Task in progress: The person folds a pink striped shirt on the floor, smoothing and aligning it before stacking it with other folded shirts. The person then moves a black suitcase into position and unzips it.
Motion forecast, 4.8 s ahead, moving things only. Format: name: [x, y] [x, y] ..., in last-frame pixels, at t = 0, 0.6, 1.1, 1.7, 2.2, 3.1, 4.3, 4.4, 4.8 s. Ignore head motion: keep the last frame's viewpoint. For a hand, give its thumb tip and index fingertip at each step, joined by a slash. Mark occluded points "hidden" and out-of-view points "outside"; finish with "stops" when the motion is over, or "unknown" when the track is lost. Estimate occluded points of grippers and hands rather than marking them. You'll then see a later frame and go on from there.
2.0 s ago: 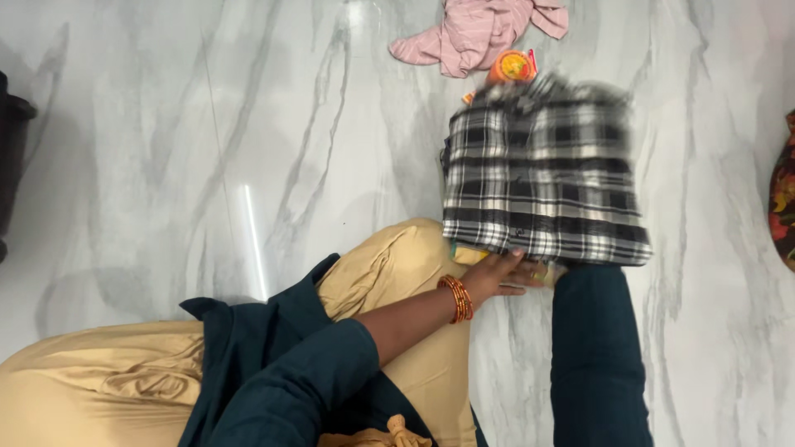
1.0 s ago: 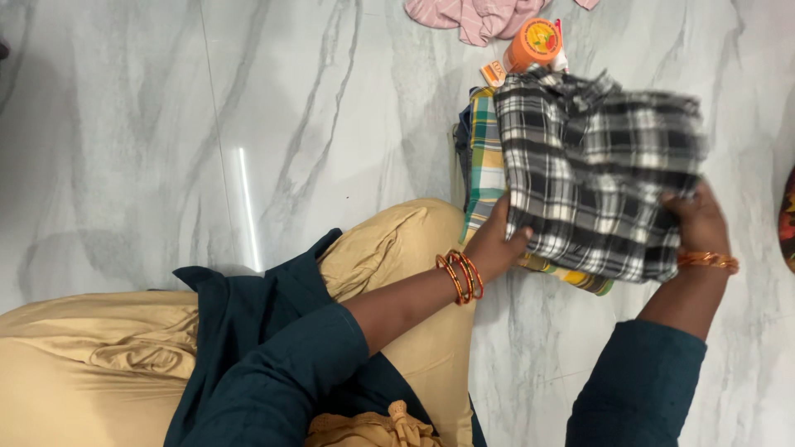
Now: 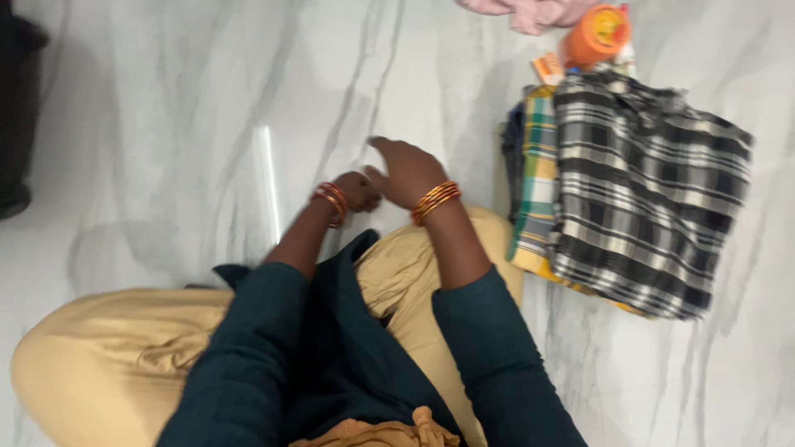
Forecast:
pink striped shirt: [532, 12] [532, 12] [532, 12] outside outside [340, 186] [308, 295] [292, 303] [278, 332]
left hand: [373, 199]/[365, 204] [142, 209]/[142, 196] [392, 154]/[393, 124] [396, 153]/[392, 123] [397, 156]/[383, 118] [302, 186]/[289, 185] [269, 257]/[269, 234] [250, 252]/[254, 229] [244, 278]/[242, 243]
right hand: [371, 171]/[377, 142] [381, 182]/[388, 164] [443, 102]/[455, 82] [494, 43]/[493, 26] [465, 52]/[464, 39] [276, 282]/[269, 275] [369, 224]/[355, 207] [357, 233]/[348, 204] [354, 210]/[357, 186]

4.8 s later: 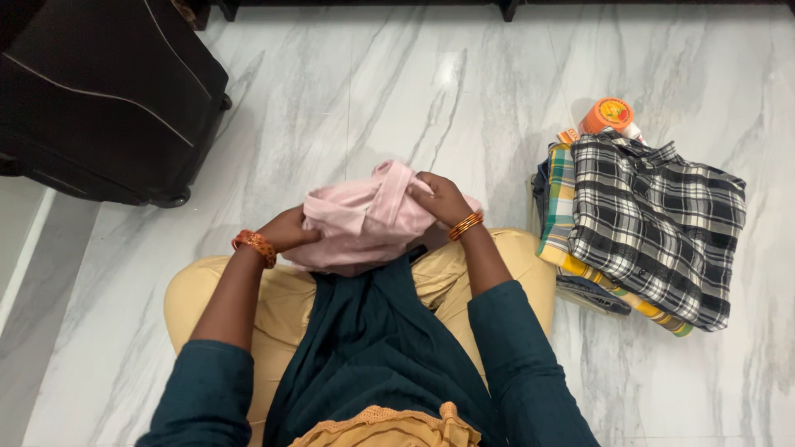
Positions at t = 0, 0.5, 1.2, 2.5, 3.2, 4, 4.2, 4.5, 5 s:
pink striped shirt: [366, 220] [372, 235] [385, 235] [441, 116] [605, 37] [415, 110] [403, 122] [392, 123] [388, 133]
left hand: [320, 234]/[321, 213] [319, 249]/[314, 253] [345, 246]/[348, 241] [339, 102]/[341, 102] [453, 19]/[454, 8] [291, 136]/[271, 106] [290, 140]/[269, 121] [326, 168]/[319, 150] [275, 153]/[271, 140]
right hand: [409, 197]/[411, 185] [403, 253]/[400, 235] [396, 251]/[394, 228] [423, 187]/[421, 178] [695, 30]/[701, 15] [357, 231]/[350, 217] [380, 236]/[383, 214] [367, 245]/[363, 233] [335, 249]/[317, 241]

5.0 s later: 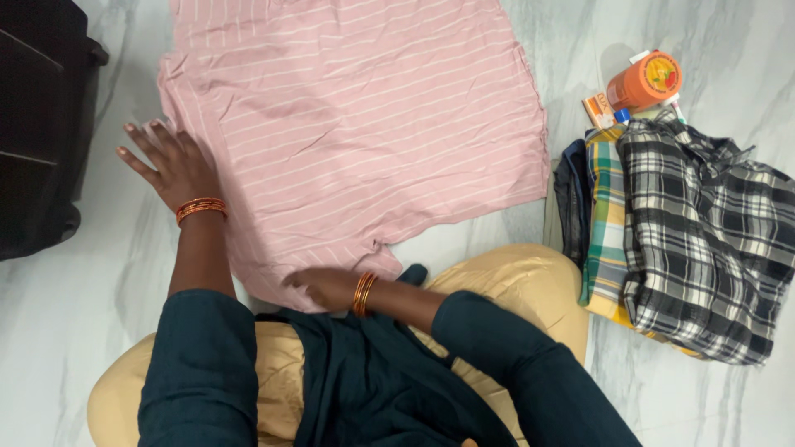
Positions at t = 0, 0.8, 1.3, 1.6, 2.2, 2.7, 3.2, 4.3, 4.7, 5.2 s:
pink striped shirt: [360, 124] [373, 138] [384, 150] [380, 158] [367, 140] stops
left hand: [191, 155]/[180, 134] [308, 227]/[303, 226] [345, 302]/[352, 291] [329, 309]/[328, 305] [347, 236]/[323, 204] [349, 232]/[322, 201] [347, 234]/[320, 204] [347, 238]/[320, 208] [350, 236]/[324, 206] [359, 229]/[334, 201]
right hand: [309, 291]/[284, 284] [495, 203]/[506, 191] [496, 214]/[500, 197] [505, 205]/[508, 201] [345, 244]/[337, 209] [507, 169]/[526, 135] [429, 209]/[416, 176] [492, 174]/[497, 140] [395, 214]/[381, 180] [418, 188]/[412, 153]

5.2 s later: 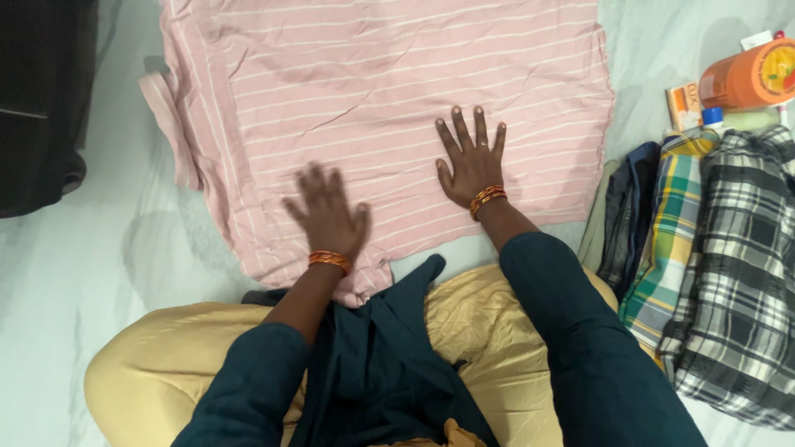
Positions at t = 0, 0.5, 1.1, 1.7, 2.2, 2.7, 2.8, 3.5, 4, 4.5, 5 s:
left hand: [368, 203]/[342, 166] [342, 187]/[328, 148] [363, 140]/[351, 95] [280, 114]/[251, 74] [321, 120]/[299, 74] stops
right hand: [441, 161]/[441, 117] [443, 163]/[440, 119] [443, 163]/[440, 119] [443, 166]/[438, 123] [425, 131]/[434, 102] [377, 79]/[380, 32] [433, 63]/[444, 17] [346, 31]/outside outside outside [376, 51]/[383, 4]

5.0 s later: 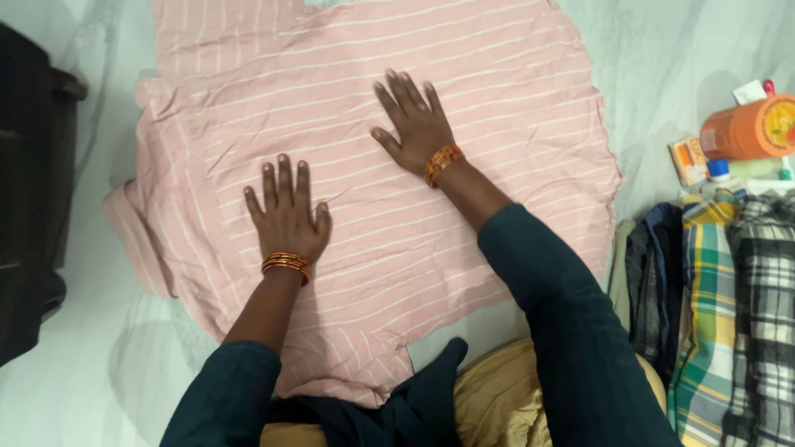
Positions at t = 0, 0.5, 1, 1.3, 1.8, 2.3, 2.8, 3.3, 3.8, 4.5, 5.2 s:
left hand: [322, 207]/[300, 163] [324, 206]/[297, 163] [347, 111]/[334, 68] [225, 113]/[207, 69] [237, 133]/[201, 90] [369, 101]/[362, 57] [276, 117]/[245, 72] [263, 124]/[229, 77] [263, 126]/[229, 79] [263, 125]/[228, 80] [378, 165]/[362, 122]
right hand: [377, 127]/[381, 81] [415, 103]/[436, 62] [418, 104]/[436, 62] [419, 103]/[436, 62] [418, 103]/[435, 61] [420, 105]/[437, 63] [423, 107]/[440, 64] [381, 104]/[404, 60] [447, 57]/[454, 15] [378, 157]/[384, 112] [425, 135]/[442, 91]

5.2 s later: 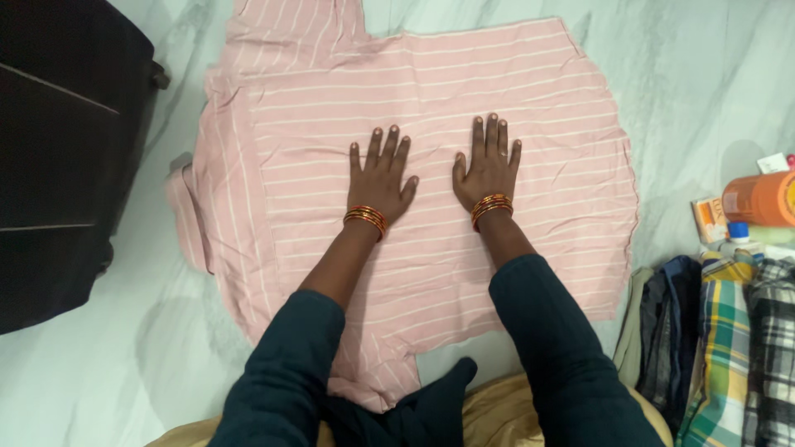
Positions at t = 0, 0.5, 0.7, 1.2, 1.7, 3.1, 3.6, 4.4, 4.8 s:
pink striped shirt: [412, 196] [412, 196] [412, 196] [412, 196] [412, 196] [412, 196] [412, 196] [429, 244] [433, 257]
left hand: [413, 176]/[403, 135] [314, 178]/[287, 137] [313, 164]/[271, 130] [373, 174]/[360, 134] [341, 137]/[323, 99] [354, 121]/[337, 81] [385, 225]/[383, 184] [369, 424]/[374, 385] [373, 409]/[366, 382]
right hand: [460, 154]/[481, 116] [463, 160]/[483, 123] [463, 162]/[484, 124] [465, 160]/[485, 122] [465, 158]/[484, 118] [570, 129]/[593, 98] [387, 256]/[386, 206] [597, 291]/[609, 292] [601, 309]/[614, 303]

